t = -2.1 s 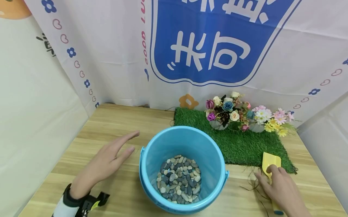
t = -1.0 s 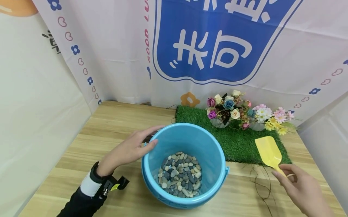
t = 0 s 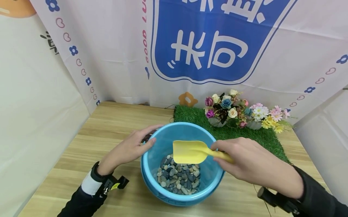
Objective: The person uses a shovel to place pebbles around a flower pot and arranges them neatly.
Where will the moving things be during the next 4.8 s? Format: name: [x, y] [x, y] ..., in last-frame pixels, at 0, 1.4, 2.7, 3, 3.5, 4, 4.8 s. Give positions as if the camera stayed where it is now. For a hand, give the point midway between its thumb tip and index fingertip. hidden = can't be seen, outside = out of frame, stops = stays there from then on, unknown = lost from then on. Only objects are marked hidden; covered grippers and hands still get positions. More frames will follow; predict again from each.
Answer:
yellow plastic shovel: [196, 152] [183, 162] [179, 157] [177, 159] [174, 172] [175, 175] [177, 174]
right hand: [206, 157] [190, 153] [181, 151] [180, 151] [178, 164] [180, 167] [184, 163]

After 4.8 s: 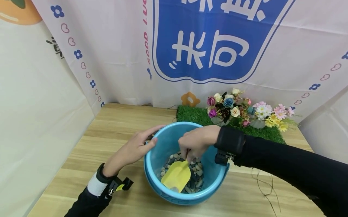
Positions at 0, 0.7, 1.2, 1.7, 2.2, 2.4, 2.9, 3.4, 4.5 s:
yellow plastic shovel: [179, 174] [181, 171] [183, 170] [186, 166] [195, 156] [200, 155] [215, 150] [241, 148] [271, 148]
light gray pebble: [175, 190] [177, 189] [178, 188] [178, 183] [182, 171] [186, 168] [199, 160] [223, 152] [257, 144]
right hand: [186, 162] [190, 155] [195, 154] [199, 151] [207, 150] [214, 151] [231, 151] [254, 147] [281, 156]

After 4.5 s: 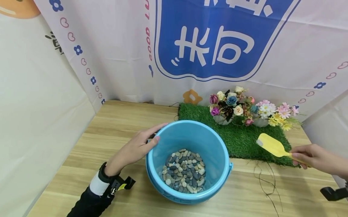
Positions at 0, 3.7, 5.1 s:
yellow plastic shovel: [275, 147] [289, 143] [214, 139]
right hand: [284, 155] [298, 154] [230, 143]

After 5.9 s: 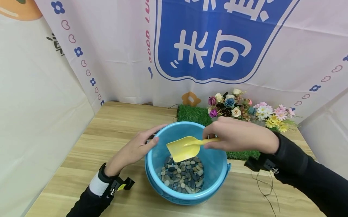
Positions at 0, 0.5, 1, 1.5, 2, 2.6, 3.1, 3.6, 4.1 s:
yellow plastic shovel: [189, 147] [181, 149] [180, 154] [179, 155] [181, 159] [176, 164] [175, 167] stops
dark gray pebble: hidden hidden hidden hidden hidden [165, 172] [163, 176] [162, 178] [162, 180]
right hand: [200, 148] [192, 147] [185, 149] [182, 150] [185, 155] [182, 162] [184, 163] [185, 164] [188, 160]

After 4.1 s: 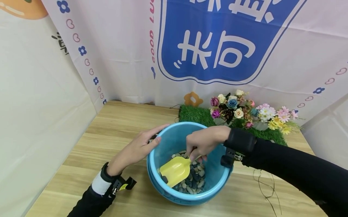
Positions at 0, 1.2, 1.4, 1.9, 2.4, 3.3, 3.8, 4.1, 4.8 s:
yellow plastic shovel: [179, 169] [183, 168] [183, 167] [188, 162] [200, 157] [221, 151] [234, 144] [243, 141] [263, 137]
dark gray pebble: [165, 180] [166, 178] [166, 177] [170, 170] [182, 164] [202, 154] [215, 144] [224, 139] [245, 131]
right hand: [190, 161] [199, 157] [201, 157] [206, 155] [217, 153] [234, 149] [247, 144] [256, 142] [277, 145]

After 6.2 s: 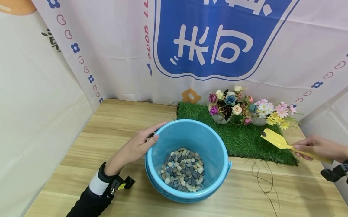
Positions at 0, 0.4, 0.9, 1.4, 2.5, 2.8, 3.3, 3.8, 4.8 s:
yellow plastic shovel: [279, 141] [284, 144] [285, 144] [283, 144] [287, 142] [275, 140] [259, 124] [233, 127] [192, 142]
right hand: [288, 151] [292, 153] [293, 154] [291, 152] [294, 149] [287, 146] [272, 132] [248, 134] [203, 145]

